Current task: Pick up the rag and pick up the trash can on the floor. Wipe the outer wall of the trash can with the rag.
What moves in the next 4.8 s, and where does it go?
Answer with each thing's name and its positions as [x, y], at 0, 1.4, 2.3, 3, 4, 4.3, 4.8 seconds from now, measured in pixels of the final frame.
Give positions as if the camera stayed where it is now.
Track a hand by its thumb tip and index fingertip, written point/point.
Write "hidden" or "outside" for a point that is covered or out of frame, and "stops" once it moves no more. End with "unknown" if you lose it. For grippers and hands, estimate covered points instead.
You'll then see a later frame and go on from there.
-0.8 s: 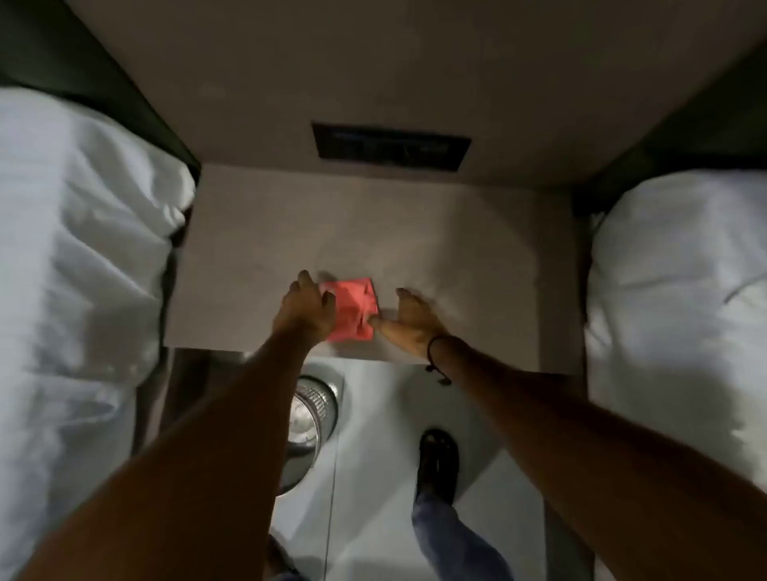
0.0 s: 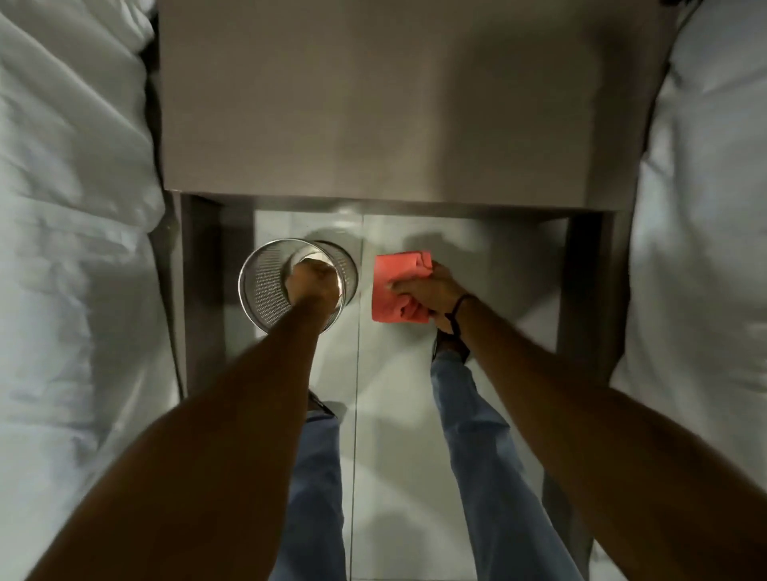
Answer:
red rag: [400, 286] [297, 298] [293, 304] [285, 321] [269, 291] [271, 311] [273, 301]
perforated metal trash can: [296, 285] [319, 321] [302, 314] [299, 332] [289, 319] [287, 329] [282, 320]
left hand: [330, 274]/[336, 281] [263, 303]/[295, 303] [253, 295]/[299, 292] [244, 290]/[294, 295] [249, 302]/[282, 295] [231, 298]/[281, 296] [233, 294]/[284, 290]
right hand: [391, 294]/[397, 283] [302, 303]/[301, 294] [299, 317]/[294, 300] [282, 329]/[285, 305] [266, 298]/[271, 285] [270, 316]/[272, 297] [271, 309]/[275, 286]

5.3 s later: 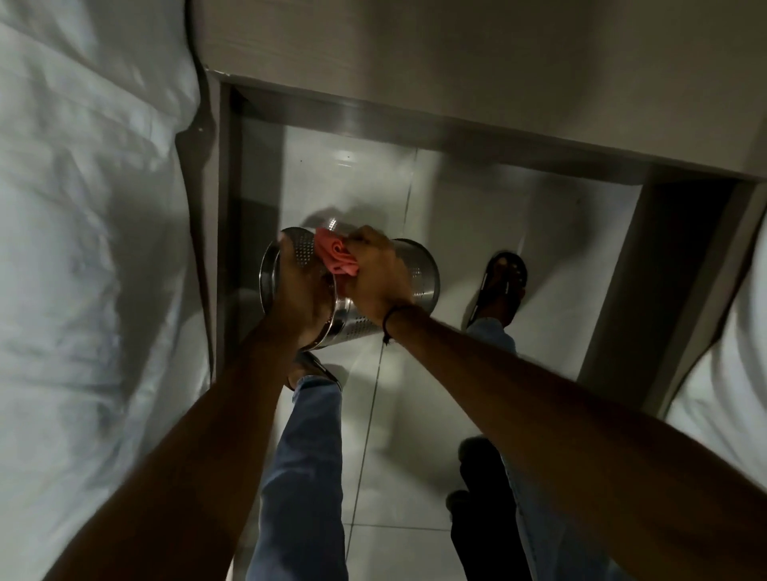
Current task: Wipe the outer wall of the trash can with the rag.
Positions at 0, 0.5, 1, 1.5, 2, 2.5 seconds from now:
red rag: [336, 253] [331, 239] [319, 231] [328, 225] [333, 246] [367, 231]
perforated metal trash can: [349, 284] [349, 224] [355, 235] [357, 246] [363, 261] [330, 242]
left hand: [284, 233]/[347, 236] [271, 202]/[330, 213] [286, 223]/[338, 222] [279, 212]/[340, 218] [265, 224]/[333, 224] [333, 217]/[357, 220]
right hand: [336, 273]/[338, 244] [331, 255]/[333, 225] [319, 246]/[323, 218] [339, 244]/[327, 215] [347, 262]/[326, 235] [369, 240]/[366, 227]

